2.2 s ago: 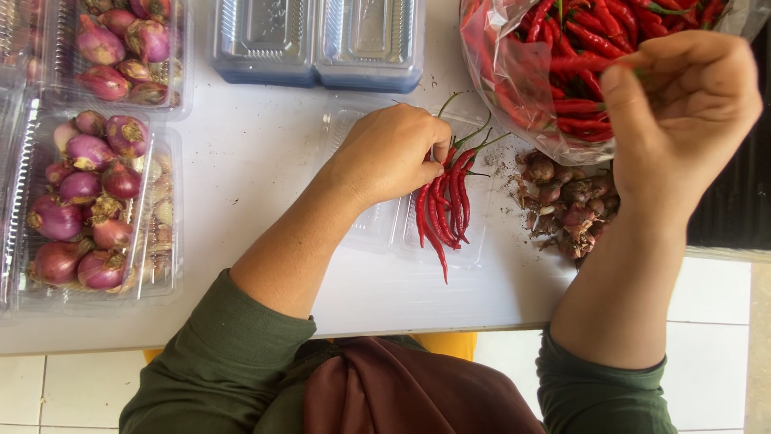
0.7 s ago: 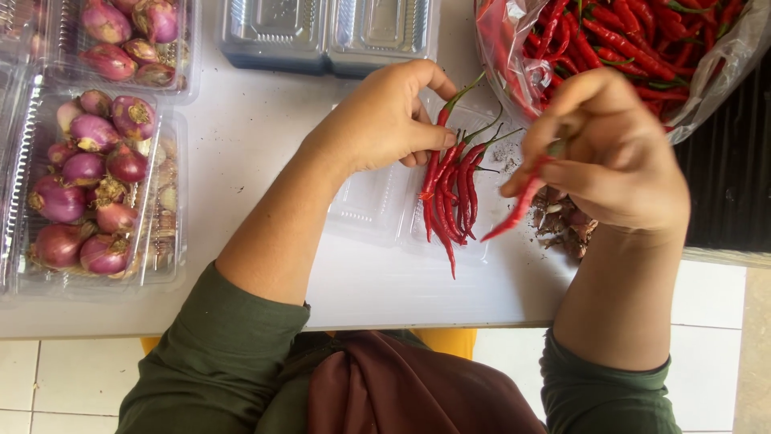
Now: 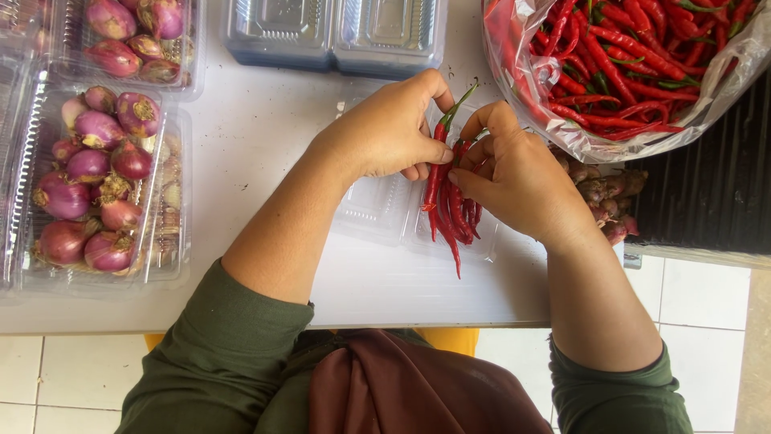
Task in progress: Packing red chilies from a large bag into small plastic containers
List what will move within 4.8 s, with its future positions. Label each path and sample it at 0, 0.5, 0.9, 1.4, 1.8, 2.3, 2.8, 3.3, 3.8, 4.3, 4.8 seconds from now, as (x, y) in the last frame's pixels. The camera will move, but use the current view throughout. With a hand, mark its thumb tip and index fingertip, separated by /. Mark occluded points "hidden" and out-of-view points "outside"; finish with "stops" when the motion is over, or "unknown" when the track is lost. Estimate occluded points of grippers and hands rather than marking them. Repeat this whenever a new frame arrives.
red chili: (458, 193) (468, 193) (472, 189) (464, 192) (465, 189) (552, 137) hidden hidden hidden hidden hidden
red chili: (435, 166) (452, 173) (449, 193) (448, 193) (448, 187) (451, 194) (451, 194) hidden hidden hidden hidden
red chili: hidden hidden hidden hidden hidden hidden hidden hidden (694, 46) (519, 146) (443, 185)
left hand: (448, 159)/(446, 119) (467, 152)/(458, 123) (455, 171)/(450, 165) (440, 147)/(446, 136) (440, 141)/(456, 129) (444, 149)/(452, 134) (442, 145)/(452, 132) (463, 137)/(465, 122) (468, 135)/(485, 131) (445, 148)/(468, 152) (437, 144)/(450, 150)
right hand: (456, 180)/(469, 144) (464, 177)/(485, 141) (474, 198)/(479, 170) (464, 203)/(475, 192) (457, 208)/(473, 180) (554, 130)/(597, 96) (601, 104)/(577, 87) (629, 68)/(646, 45) (672, 54)/(699, 36) (518, 152)/(514, 144) (472, 219)/(440, 218)

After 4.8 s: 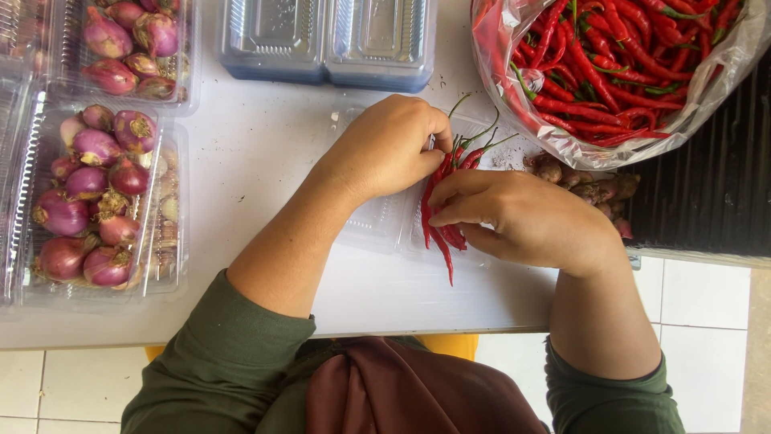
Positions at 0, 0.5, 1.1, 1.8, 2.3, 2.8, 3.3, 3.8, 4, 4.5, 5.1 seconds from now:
left hand: (428, 152)/(441, 157) (424, 163)/(441, 166) (438, 185)/(448, 167) (437, 181)/(443, 167) (442, 173)/(444, 172) (444, 169)/(440, 169) (458, 156)/(447, 153) (456, 148)/(441, 149) stops
right hand: (463, 226)/(431, 226) (439, 229)/(440, 231) (448, 235)/(448, 225) (441, 231)/(438, 227) (456, 227)/(456, 221) (452, 223)/(451, 214) (499, 137)/(497, 139) (592, 92)/(600, 80) (585, 91)/(604, 79) (630, 79)/(638, 64) (600, 115)/(600, 69)

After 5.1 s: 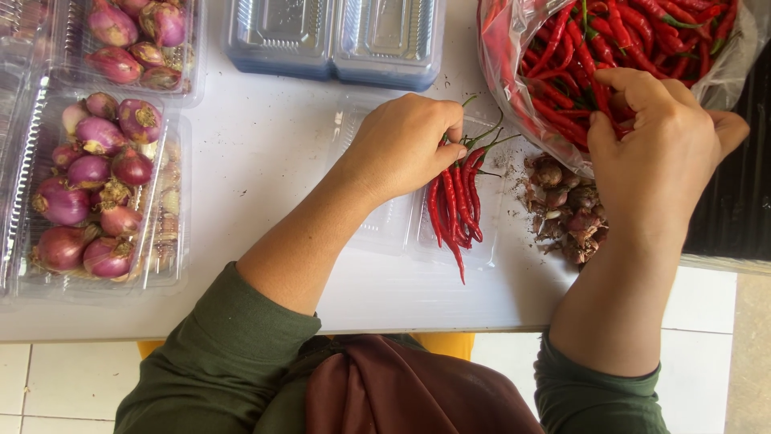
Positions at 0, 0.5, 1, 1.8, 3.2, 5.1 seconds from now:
red chili: (617, 47) (625, 46) (643, 61) (474, 179) (476, 207) (472, 217)
left hand: (457, 149)/(446, 147) (482, 150)/(513, 104) (475, 146)/(478, 135) (457, 132)/(479, 131) (451, 163)/(454, 156) (461, 163)/(463, 174)
right hand: (603, 118)/(604, 73) (648, 60)/(663, 76) (681, 96)/(692, 88) (441, 214)/(451, 208) (481, 204)/(486, 201) (721, 109)/(691, 135)

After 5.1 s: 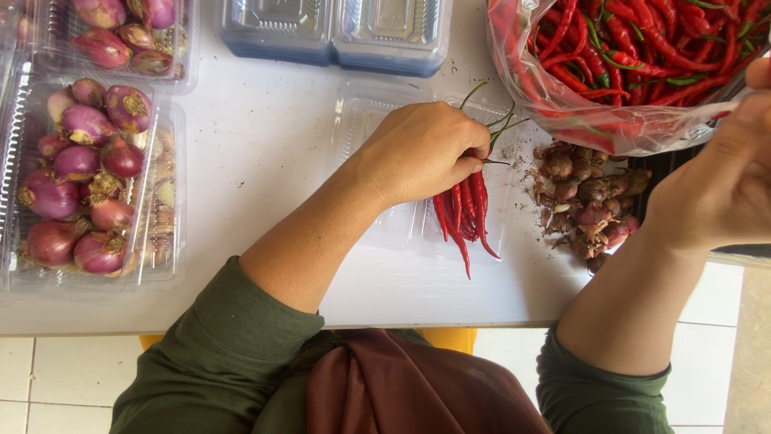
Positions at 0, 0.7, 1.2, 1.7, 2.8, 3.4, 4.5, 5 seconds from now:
curved red chili: hidden (651, 27) (501, 166) (488, 179) (486, 188) stops
left hand: (468, 154)/(470, 166) (464, 153)/(469, 167) (473, 163)/(467, 166) (460, 159)/(469, 166) (452, 173)/(474, 178) (448, 142)/(460, 146) (393, 140)/(402, 148) (346, 127)/(349, 132)
right hand: (758, 98)/(720, 126) (632, 72)/(653, 80) (517, 211)/(529, 208) (508, 221)/(508, 217) (496, 205)/(494, 202) (506, 186)/(514, 189) (461, 176)/(463, 175) (622, 67)/(628, 35)

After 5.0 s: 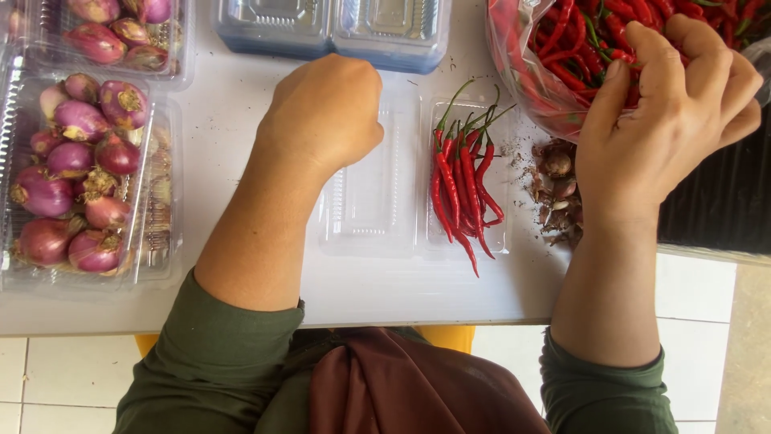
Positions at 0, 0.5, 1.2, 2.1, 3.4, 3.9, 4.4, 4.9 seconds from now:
long red chili: hidden hidden (630, 32) (473, 125) (453, 198) (456, 190) (456, 190) (466, 194)
left hand: (345, 124)/(348, 128) (346, 127)/(348, 131) (358, 126)/(354, 129) (481, 133)/(482, 108) (432, 160)/(438, 158) (459, 158)/(432, 153) (332, 107)/(341, 108) (395, 109)/(365, 97)
right hand: (622, 63)/(629, 32) (571, 59)/(596, 44) (678, 66)/(674, 93) (431, 217)/(448, 194) (451, 192)/(444, 192) (496, 157)/(498, 156) (501, 170)/(505, 158) (514, 176)/(508, 170)

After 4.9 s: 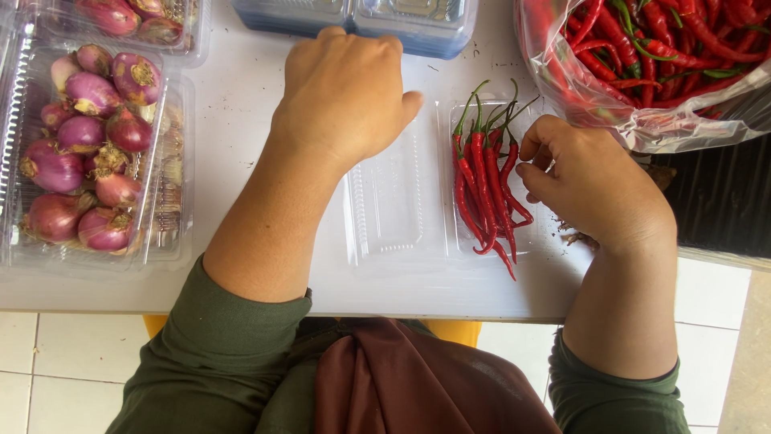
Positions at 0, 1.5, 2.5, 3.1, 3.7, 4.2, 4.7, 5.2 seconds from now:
clear plastic clamshell container: (438, 178) (419, 200) (223, 186) (179, 175) (166, 173) (206, 173) (228, 179) (228, 179)
bunch of red chilies: (484, 188) (414, 212) (211, 169) (170, 157) (162, 158) (212, 177) (232, 186) (232, 186)
curved red chili: (506, 184) (448, 201) hidden hidden hidden hidden hidden hidden
long red chili: (483, 187) (434, 201) hidden hidden hidden hidden hidden hidden
left hand: (414, 95)/(382, 81) (540, 62)/(428, 99) (362, 244)/(340, 196) (279, 215)/(289, 198) (265, 208)/(271, 202) (325, 243)/(312, 215) (455, 199)/(447, 166) (426, 151)/(412, 120)
right hand: (534, 171)/(528, 164) (485, 180)/(484, 176) (346, 173)/(345, 167) (301, 160)/(298, 158) (302, 151)/(308, 138) (308, 164)/(314, 147) (428, 36)/outside (445, 13)/(448, 18)

